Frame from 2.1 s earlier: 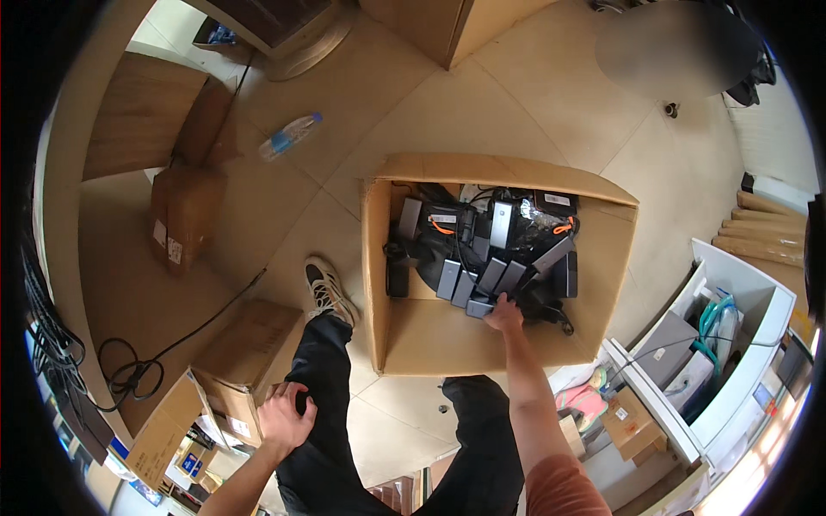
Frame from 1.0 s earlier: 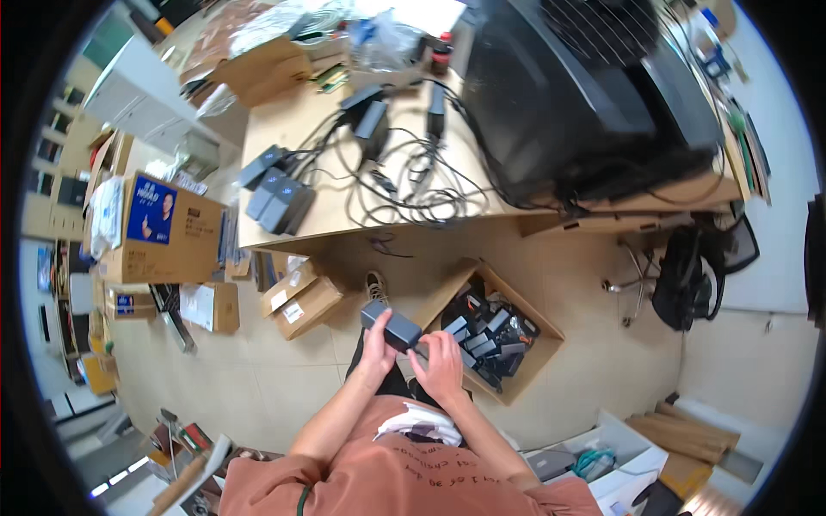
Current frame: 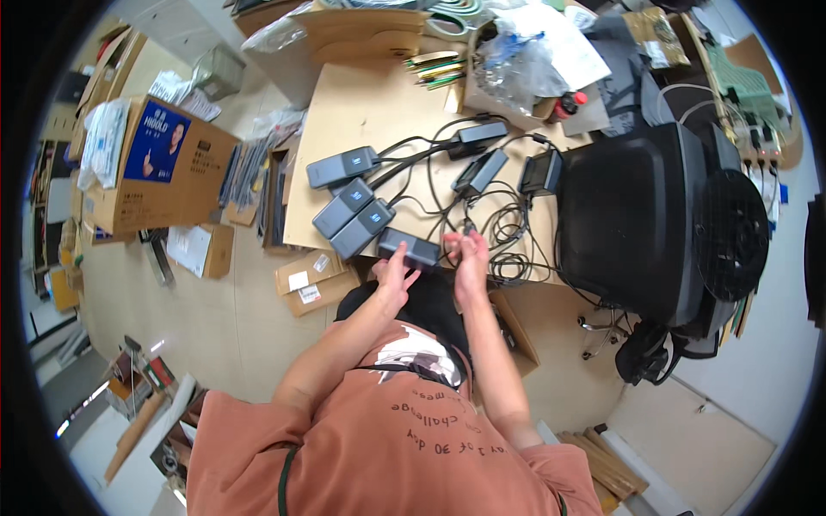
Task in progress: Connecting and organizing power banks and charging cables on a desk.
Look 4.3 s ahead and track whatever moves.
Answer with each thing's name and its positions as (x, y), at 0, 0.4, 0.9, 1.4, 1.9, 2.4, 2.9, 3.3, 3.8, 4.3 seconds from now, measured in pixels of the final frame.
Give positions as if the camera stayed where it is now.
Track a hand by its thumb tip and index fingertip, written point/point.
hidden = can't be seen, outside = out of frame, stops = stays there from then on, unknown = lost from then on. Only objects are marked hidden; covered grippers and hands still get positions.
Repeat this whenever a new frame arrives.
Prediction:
dark gray power bank with built-in cable: (409, 248) (390, 259) (405, 253) stops
left hand: (402, 243)/(400, 251) (386, 264)/(393, 266) (391, 265)/(402, 264) (490, 155)/(498, 137) (494, 185)/(501, 160) (498, 175)/(503, 162) (492, 174)/(497, 159) (493, 172)/(497, 158) (485, 183)/(496, 157) (484, 180)/(497, 152)
right hand: (466, 236)/(466, 230) (476, 205)/(472, 206) (465, 200)/(463, 202) (467, 201)/(464, 205) (464, 202)/(463, 206) (462, 198)/(462, 200) (461, 199)/(464, 201) (460, 202)/(462, 203) (431, 212)/(442, 209) (456, 230)/(462, 228)

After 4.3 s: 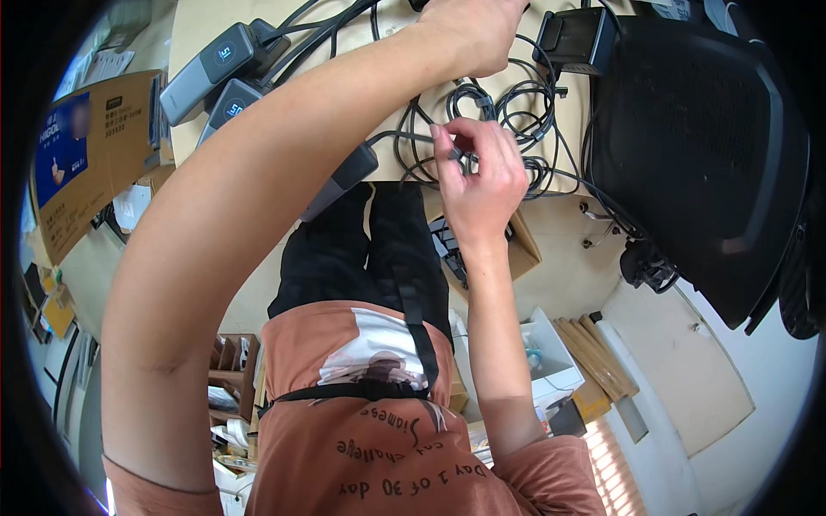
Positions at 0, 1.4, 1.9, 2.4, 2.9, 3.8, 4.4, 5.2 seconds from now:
dark gray power bank with built-in cable: (342, 181) (342, 181) (342, 181) (342, 181) (342, 181) (342, 181) (342, 181) (315, 152)
black and gray charging dock: hidden (482, 52) hidden hidden hidden hidden (496, 9) (476, 25)
left hand: (487, 40)/outside (508, 23)/outside (501, 31)/outside (503, 29)/outside (508, 22)/outside (495, 41)/outside (494, 36)/outside (315, 171)/(299, 123)
right hand: (439, 132)/(449, 128) (446, 71)/(444, 91) (458, 87)/(465, 90) (484, 120)/(492, 125) (449, 78)/(457, 87) (440, 81)/(451, 82) (444, 100)/(450, 101) (447, 342)/(445, 337)

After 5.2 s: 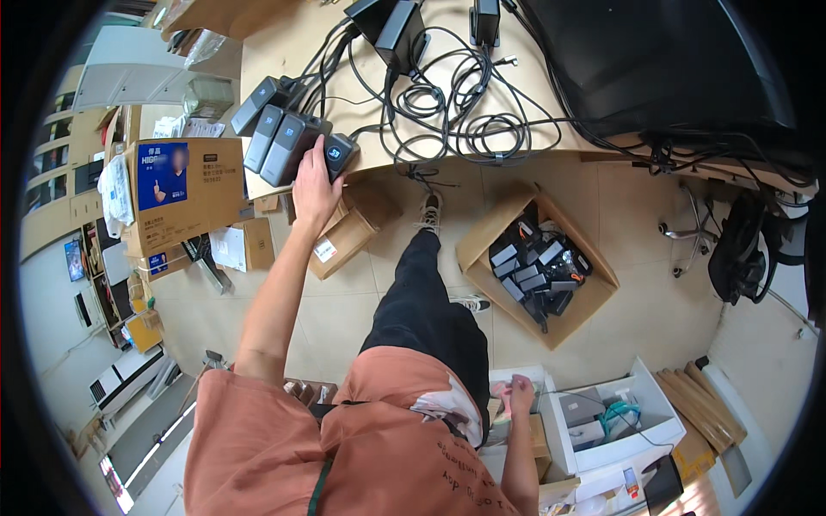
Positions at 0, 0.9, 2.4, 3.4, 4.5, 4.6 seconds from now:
dark gray power bank with built-in cable: hidden hidden (486, 325) (317, 202) (325, 198) (334, 201)
left hand: (342, 175)/(321, 136) (363, 178)/(343, 147) (464, 302)/(474, 309) (330, 181)/(336, 185) (308, 194)/(331, 197) (309, 201)/(333, 204)
right hand: (513, 380)/(511, 375) (491, 328)/(491, 321) (484, 345)/(485, 326) (355, 245)/(359, 239) (508, 107)/(492, 111) (468, 93)/(457, 95)

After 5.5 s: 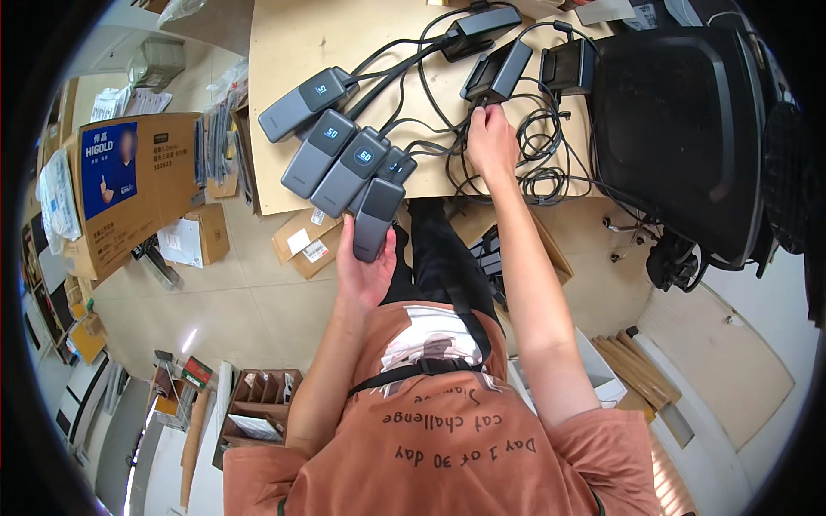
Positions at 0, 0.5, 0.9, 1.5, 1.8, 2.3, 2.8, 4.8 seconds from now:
dark gray power bank with built-in cable: (376, 218) (379, 214) (381, 212) (385, 203) stops
black and gray charging dock: (497, 72) (497, 72) (497, 72) (497, 72) (503, 69) (514, 65) (511, 67) (495, 69)
left hand: (347, 217)/(375, 218) (352, 212)/(379, 211) (358, 231)/(387, 236) (521, 51)/(512, 30) (540, 71)/(535, 46) (507, 74)/(520, 39) (511, 76)/(527, 43) (348, 297)/(338, 290)
right hand: (482, 108)/(483, 121) (485, 108)/(480, 109) (478, 110)/(487, 111) (478, 115)/(478, 114) (478, 113)/(478, 114) (475, 110)/(476, 109) (477, 108)/(479, 108) (454, 286)/(455, 287)

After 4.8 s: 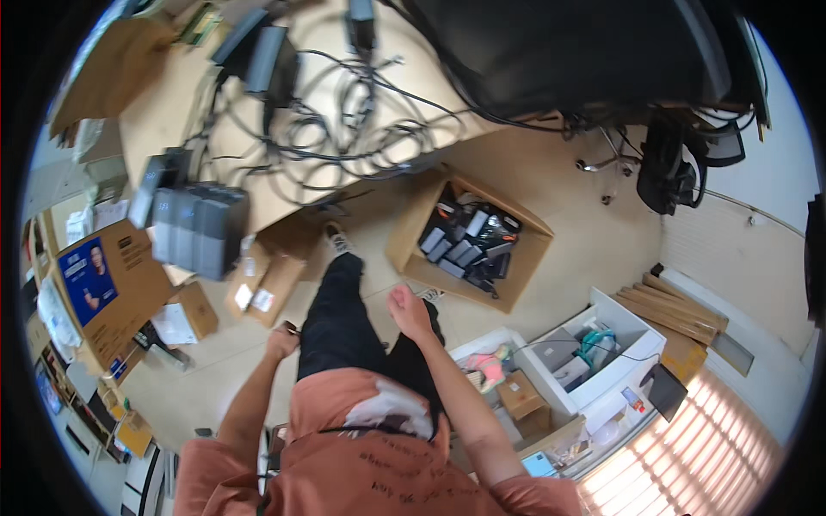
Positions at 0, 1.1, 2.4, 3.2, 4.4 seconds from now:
dark gray power bank with built-in cable: hidden (469, 258) (461, 286) (268, 296) (305, 225)
left hand: (301, 334)/(293, 330) (337, 312)/(335, 300) (420, 313)/(409, 294) (261, 286)/(272, 278) (287, 220)/(285, 232)
right hand: (387, 295)/(392, 295) (463, 263)/(478, 247) (477, 302)/(482, 296) (306, 324)/(307, 320) (321, 258)/(336, 215)

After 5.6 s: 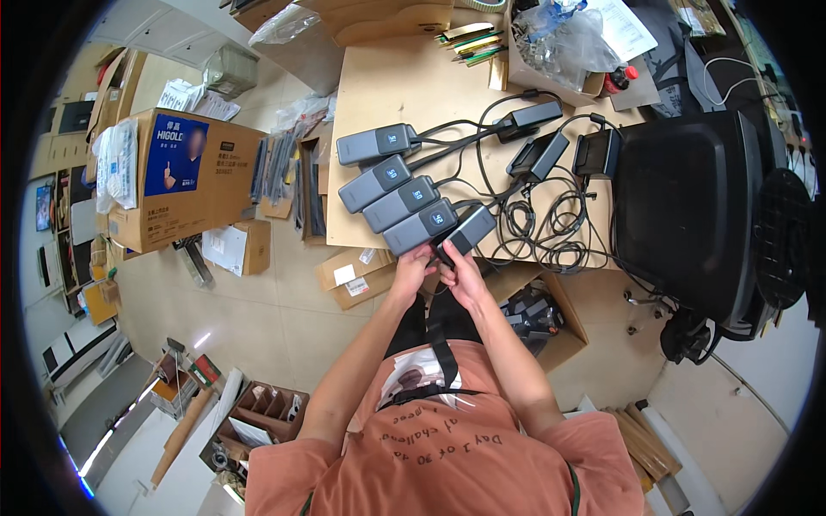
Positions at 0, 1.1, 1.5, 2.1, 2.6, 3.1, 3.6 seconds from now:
dark gray power bank with built-in cable: (466, 233) (449, 231) (450, 230) (446, 231) (458, 228) (476, 260) (418, 256)
left hand: (427, 253)/(430, 237) (356, 132)/(342, 129) (332, 152)/(344, 155) (325, 185)/(322, 184) (433, 277)/(451, 251) (464, 256)/(484, 245) (424, 272)/(400, 251)
right hand: (447, 240)/(446, 243) (437, 234)/(436, 262) (441, 232)/(434, 258) (433, 231)/(431, 266) (485, 256)/(473, 254) (537, 267)/(531, 260) (507, 206)/(507, 202)

